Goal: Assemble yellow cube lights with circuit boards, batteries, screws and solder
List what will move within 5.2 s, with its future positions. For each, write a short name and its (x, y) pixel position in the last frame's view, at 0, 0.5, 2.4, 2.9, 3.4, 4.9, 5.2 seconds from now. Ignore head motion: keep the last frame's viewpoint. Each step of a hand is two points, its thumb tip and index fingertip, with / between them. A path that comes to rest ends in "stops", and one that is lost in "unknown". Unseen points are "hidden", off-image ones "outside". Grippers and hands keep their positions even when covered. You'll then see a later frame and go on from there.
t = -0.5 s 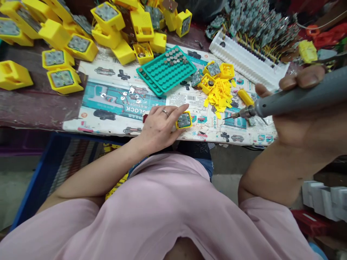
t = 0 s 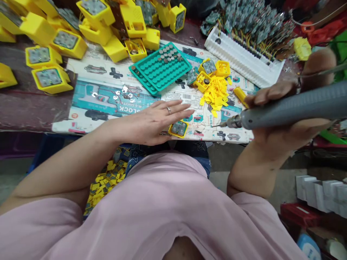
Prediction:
grey electric screwdriver: (296, 108) (270, 94) hidden (312, 101) (296, 110) stops
yellow cube housing: (178, 130) (185, 122) (190, 120) (186, 119) (186, 117) (180, 125) (181, 124)
small grey circuit board: (178, 128) (185, 120) hidden (183, 119) (177, 115) (173, 118) (171, 118)
small round black buzzer: hidden hidden hidden hidden (181, 117) (179, 122) (178, 124)
left hand: (174, 136)/(193, 114) (186, 128)/(187, 112) (193, 113)/(191, 117) (182, 114)/(186, 101) (179, 123)/(184, 110) (171, 119)/(172, 123) (171, 123)/(174, 126)
right hand: (319, 126)/(312, 60) (280, 90)/(231, 43) unknown

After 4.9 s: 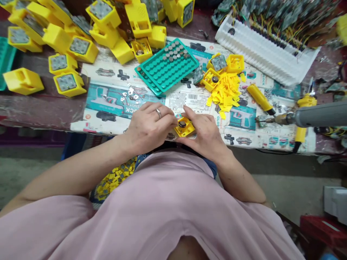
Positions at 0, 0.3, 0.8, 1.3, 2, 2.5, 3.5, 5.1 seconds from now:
yellow cube housing: (184, 127) (184, 127) (183, 131) (188, 132) (183, 126) (180, 122) (186, 126) (200, 120)
small grey circuit board: (176, 121) (174, 120) (169, 120) hidden hidden (181, 115) hidden (194, 117)
small round black buzzer: (183, 124) (182, 127) (190, 124) (211, 120) (199, 123) stops
left hand: (174, 121)/(175, 125) (174, 125)/(177, 128) (182, 119)/(184, 120) (193, 133)/(199, 112) (189, 132)/(198, 116) (179, 129)/(180, 99) (182, 120)/(198, 105) (182, 118)/(205, 98)
right hand: (175, 138)/(180, 108) (179, 141)/(180, 115) (192, 129)/(191, 116) (212, 126)/(209, 125) (223, 140)/(221, 134) (218, 141)/(215, 139) (188, 113)/(188, 113) outside/(330, 155)

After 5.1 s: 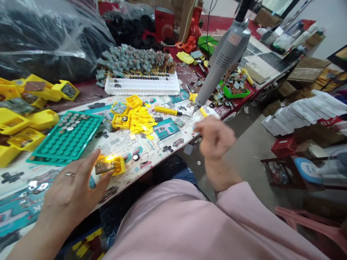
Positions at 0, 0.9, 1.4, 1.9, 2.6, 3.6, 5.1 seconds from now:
yellow cube housing: (113, 165) (107, 171) (84, 199) (84, 199) hidden hidden hidden
small grey circuit board: (104, 168) (103, 171) (79, 197) (79, 197) hidden hidden hidden
small round black buzzer: (136, 157) (136, 157) (136, 157) (136, 157) (136, 157) (121, 159) (121, 159)
yellow soldering gun: (198, 105) (248, 120) (146, 163) (163, 152) (140, 151) (162, 171) (150, 179)
left hand: (109, 170)/(98, 150) (108, 178)/(100, 160) (147, 174)/(154, 152) (155, 145)/(166, 142) (113, 168)/(115, 169) (119, 168)/(119, 174) (119, 171)/(119, 177)
right hand: (204, 130)/(190, 130) (228, 129)/(229, 126) (163, 170)/(161, 159) (168, 168)/(169, 141) (128, 170)/(128, 159) (161, 170)/(153, 157) (142, 182)/(147, 178)

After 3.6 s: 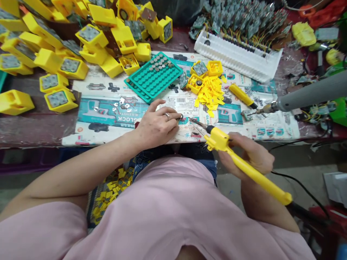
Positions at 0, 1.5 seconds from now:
yellow soldering gun: (233, 153) (217, 152)
right hand: (220, 150)/(231, 134) (200, 149)/(207, 149)

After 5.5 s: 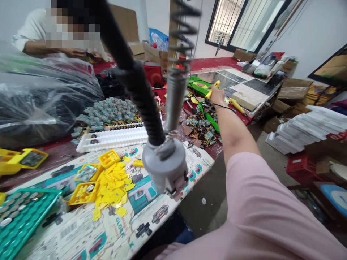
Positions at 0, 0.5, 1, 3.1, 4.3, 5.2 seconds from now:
small round black buzzer: hidden hidden hidden (84, 252) (89, 247) (89, 247)
yellow soldering gun: (213, 89) (235, 92) (241, 225) hidden outside outside
right hand: (210, 94)/(209, 89) (220, 96)/(222, 86) (216, 215)/(229, 196) unknown

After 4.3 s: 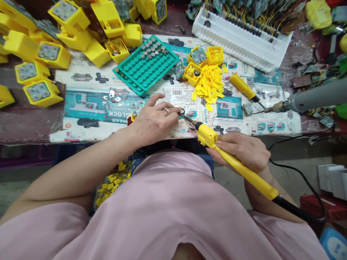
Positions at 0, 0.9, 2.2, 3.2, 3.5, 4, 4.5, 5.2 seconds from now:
left hand: (174, 117)/(174, 121) (175, 119)/(175, 122) (173, 120)/(172, 124) (175, 118)/(171, 124) (175, 118)/(170, 124) (171, 121)/(169, 127) (168, 90)/(166, 94) (175, 99)/(170, 106)

